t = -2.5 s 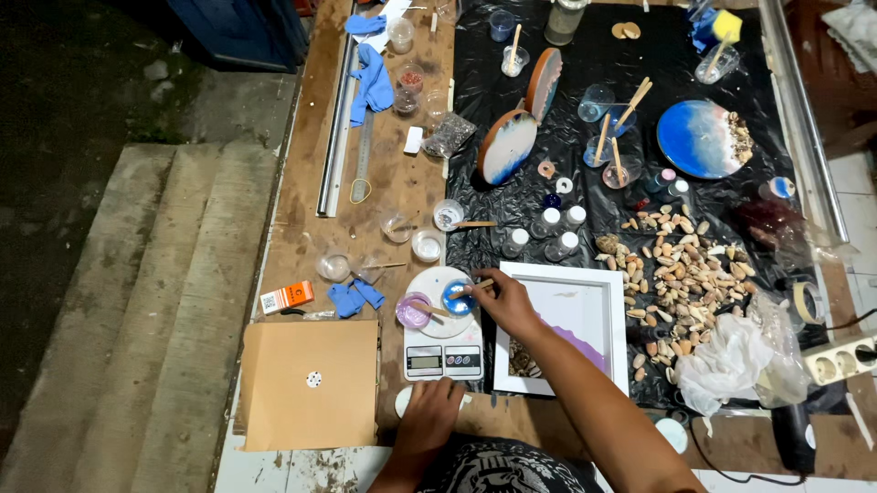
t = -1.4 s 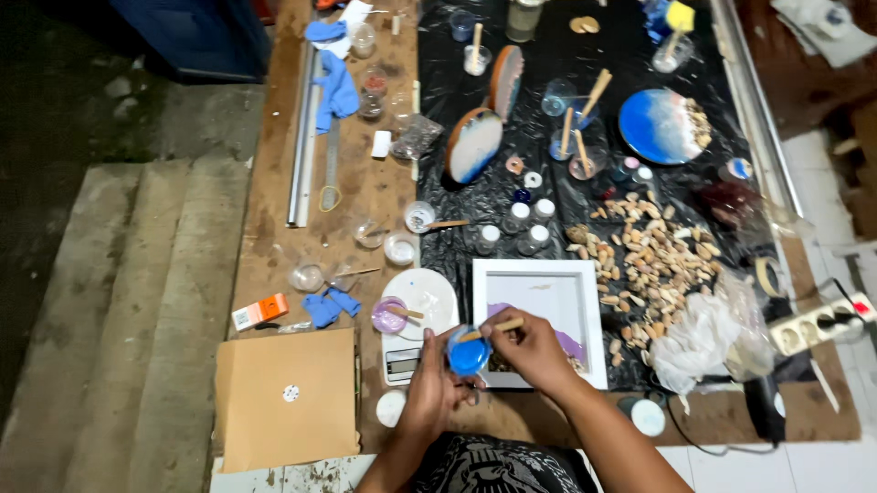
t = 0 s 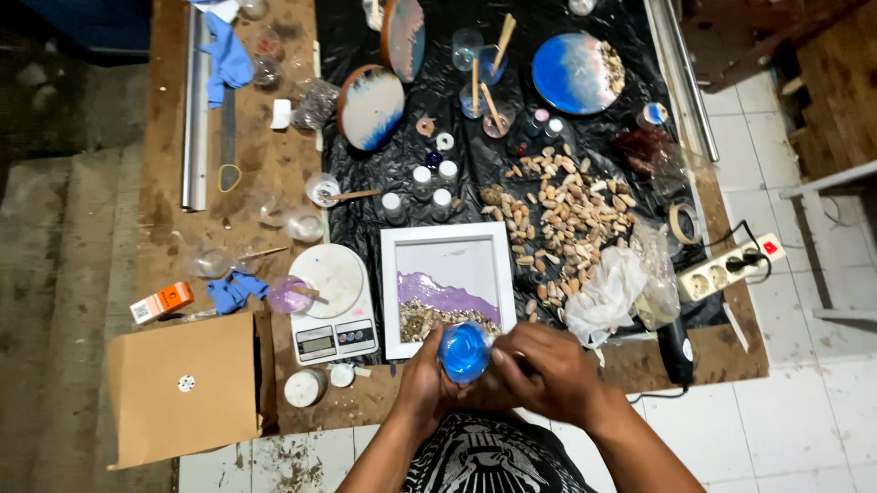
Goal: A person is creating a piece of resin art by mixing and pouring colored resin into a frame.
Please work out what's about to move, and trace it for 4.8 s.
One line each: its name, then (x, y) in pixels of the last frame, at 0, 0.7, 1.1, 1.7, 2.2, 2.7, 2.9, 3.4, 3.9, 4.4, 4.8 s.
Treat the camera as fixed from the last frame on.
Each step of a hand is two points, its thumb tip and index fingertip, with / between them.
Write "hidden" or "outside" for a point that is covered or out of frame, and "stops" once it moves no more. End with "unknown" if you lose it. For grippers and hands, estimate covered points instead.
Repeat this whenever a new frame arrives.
clear plastic cup of blue resin: (463, 352) (435, 346) (429, 349) (443, 339) (469, 336) (469, 327) (465, 324) stops
wooden stir stick: (499, 355) (454, 363) (455, 348) (471, 341) (500, 331) (494, 324) (487, 314) (495, 325) (484, 332) stops
left hand: (436, 323)/(476, 331) (412, 316)/(442, 328) (406, 318)/(439, 338) (413, 312)/(452, 331) (439, 309)/(474, 319) (439, 302)/(477, 304) stops
right hand: (494, 355)/(494, 360) (445, 368)/(443, 368) (450, 348)/(450, 346) (466, 350)/(463, 336) (498, 332)/(494, 330) (496, 329)/(487, 316) (489, 331)/(481, 323) (499, 328)/(487, 337) (484, 337)/(476, 339) (481, 330)/(479, 333) (478, 334)/(473, 337)

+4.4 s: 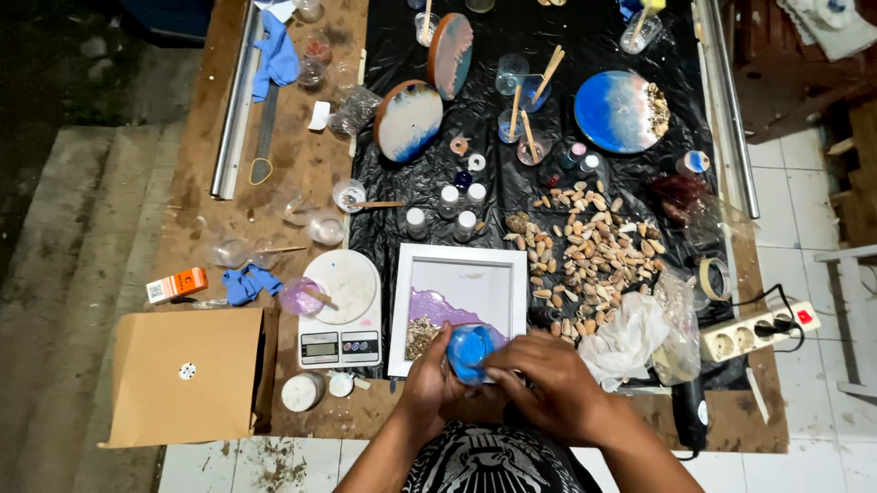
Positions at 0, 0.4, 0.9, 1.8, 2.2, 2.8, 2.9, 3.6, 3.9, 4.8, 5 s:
clear plastic cup of blue resin: (471, 353) (471, 355) (479, 358) (485, 362) (486, 364) (484, 365) (483, 364) (477, 362) (474, 357) (467, 356) (466, 358)
wooden stir stick: (492, 367) (493, 366) (500, 373) (509, 366) (510, 374) (517, 352) (509, 372) (504, 369) (514, 349) (493, 362) (508, 346)
left hand: (443, 324)/(485, 334) (447, 324)/(484, 334) (453, 333)/(491, 331) (457, 340)/(500, 347) (462, 341)/(497, 334) (457, 342)/(491, 335) (456, 341)/(495, 349) (452, 337)/(491, 348) (448, 335)/(480, 341) stops
right hand: (493, 365)/(491, 367) (491, 370)/(484, 371) (493, 376)/(488, 376) (510, 365)/(504, 373) (505, 382)/(500, 378) (517, 358)/(515, 357) (506, 379)/(497, 372) (503, 376)/(496, 369) (512, 352)/(504, 347) (487, 371)/(480, 366) (508, 346)/(503, 350)

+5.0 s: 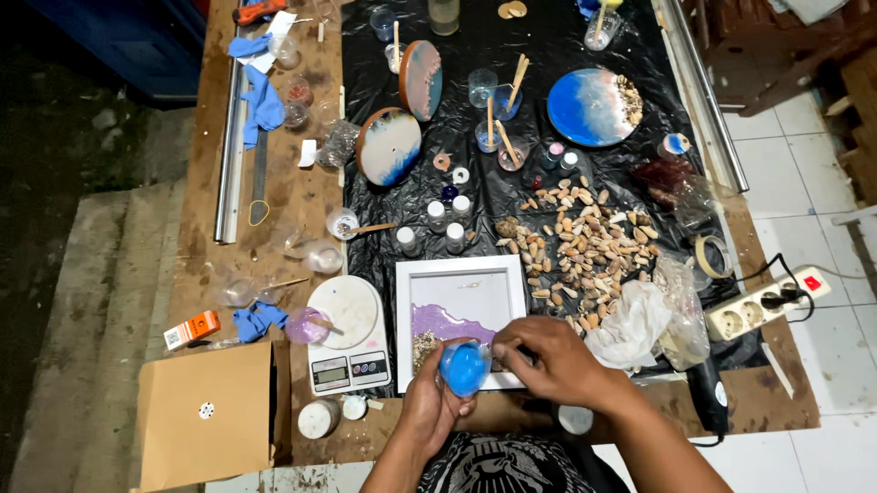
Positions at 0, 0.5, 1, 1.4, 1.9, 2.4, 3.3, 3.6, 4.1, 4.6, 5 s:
wooden stir stick: (496, 349) (492, 353) (490, 358) (485, 362) (484, 362) (483, 362) (486, 370) (489, 354) (481, 352) (477, 379) (475, 376)
right hand: (496, 349)/(493, 354) (496, 349)/(492, 352) (493, 355)/(492, 361) (485, 366)/(473, 365) (486, 367)/(471, 364) (484, 369)/(473, 369) (485, 373)/(479, 374) (485, 350)/(484, 346) (487, 353)/(474, 354) (483, 390)/(473, 385) (478, 378)/(469, 378)

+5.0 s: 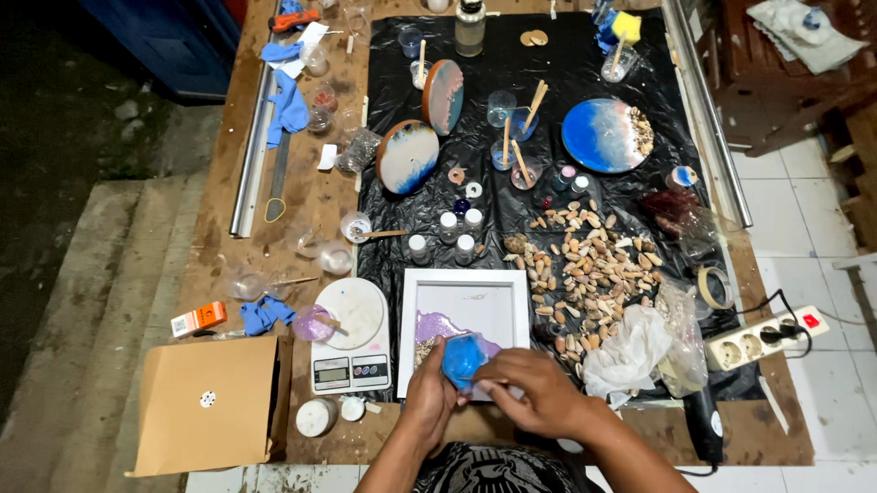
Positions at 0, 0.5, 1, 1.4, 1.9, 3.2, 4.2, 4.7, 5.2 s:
clear plastic cup of blue resin: (465, 360) (462, 354) (454, 311) (456, 306) (462, 300) (442, 291) (483, 290) stops
wooden stir stick: (481, 382) (488, 365) (479, 305) (487, 300) (494, 297) (485, 293) (511, 292) (519, 287) (510, 285)
left hand: (438, 338)/(468, 343) (436, 329)/(469, 335) (435, 294)/(445, 297) (452, 290)/(448, 293) (465, 285)/(454, 285) (443, 274)/(432, 275) (483, 273)/(474, 274) (490, 267)/(480, 268) (476, 269)/(476, 270)
right hand: (484, 384)/(474, 384) (489, 366)/(482, 365) (485, 300)/(476, 297) (498, 296)/(489, 295) (503, 298)/(497, 293) (492, 296)/(486, 287) (529, 298)/(521, 290) (529, 293)/(521, 282) (526, 298)/(516, 290)

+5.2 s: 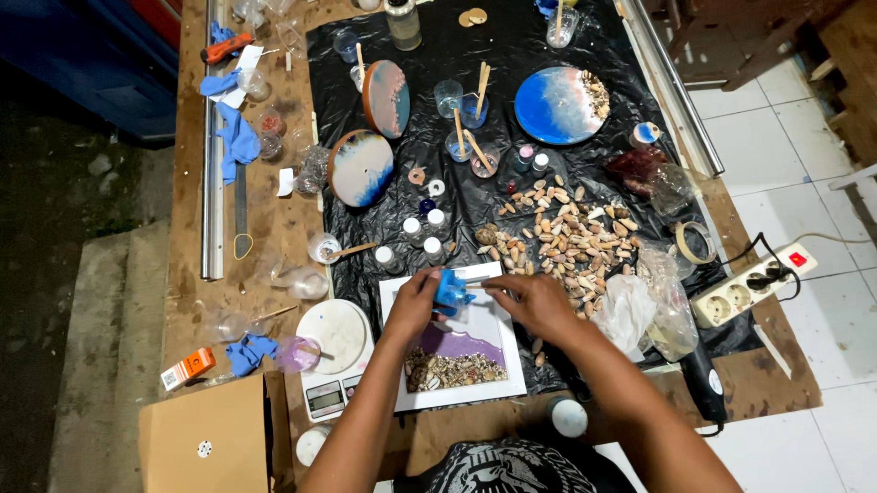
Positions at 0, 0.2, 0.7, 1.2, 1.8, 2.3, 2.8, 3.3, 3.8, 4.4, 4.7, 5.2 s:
clear plastic cup of blue resin: (448, 290) (441, 291) (436, 297) (443, 297) (436, 291) (440, 296) (452, 292) (454, 292) (438, 298) (408, 308) (402, 316) (396, 327)
wooden stir stick: (477, 283) (464, 301) (459, 303) (463, 281) (469, 290) (479, 293) (471, 281) (471, 282) (464, 283) (453, 305) (455, 315) (457, 308)
left hand: (440, 274)/(444, 272) (426, 276)/(434, 270) (423, 281)/(429, 284) (433, 278)/(443, 286) (417, 271)/(435, 271) (423, 279)/(431, 276) (436, 278)/(448, 275) (440, 278)/(450, 276) (420, 282)/(426, 279) (388, 297)/(397, 293) (380, 307)/(391, 298) (370, 321)/(383, 306)
right hand: (495, 294)/(483, 287) (473, 313)/(460, 304) (486, 317)/(469, 306) (484, 284)/(472, 276) (483, 294)/(473, 290) (494, 288)/(487, 292) (485, 284)/(492, 292) (484, 281)/(493, 290) (484, 288)/(482, 289) (468, 318)/(455, 310) (470, 325)/(460, 316) (474, 324)/(465, 311)

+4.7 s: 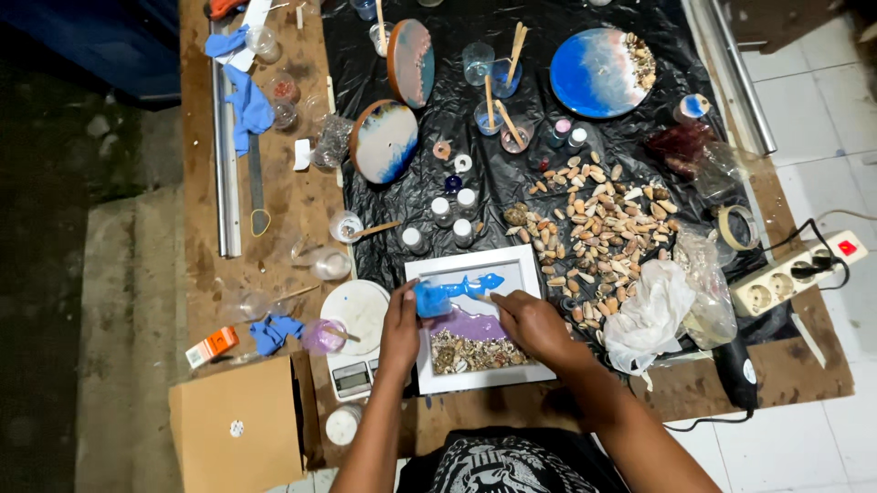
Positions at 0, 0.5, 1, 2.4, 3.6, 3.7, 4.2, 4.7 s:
clear plastic cup of blue resin: (432, 300) (426, 310) (424, 303) (330, 277) (378, 355) (380, 357) stops
wooden stir stick: (485, 299) (487, 291) (486, 295) (475, 290) (472, 282) (467, 288) (472, 281) (464, 298)
left hand: (411, 291)/(419, 281) (400, 305)/(412, 288) (399, 298)/(411, 281) (298, 290)/(329, 261) (375, 387)/(365, 338) (378, 388)/(373, 341) (381, 387)/(376, 343) (384, 383)/(377, 337)
right hand: (501, 309)/(489, 299) (505, 308)/(496, 295) (507, 309)/(497, 298) (488, 303)/(483, 290) (489, 297)/(486, 280) (482, 301)/(478, 285) (489, 294)/(485, 278) (479, 309)/(475, 293)

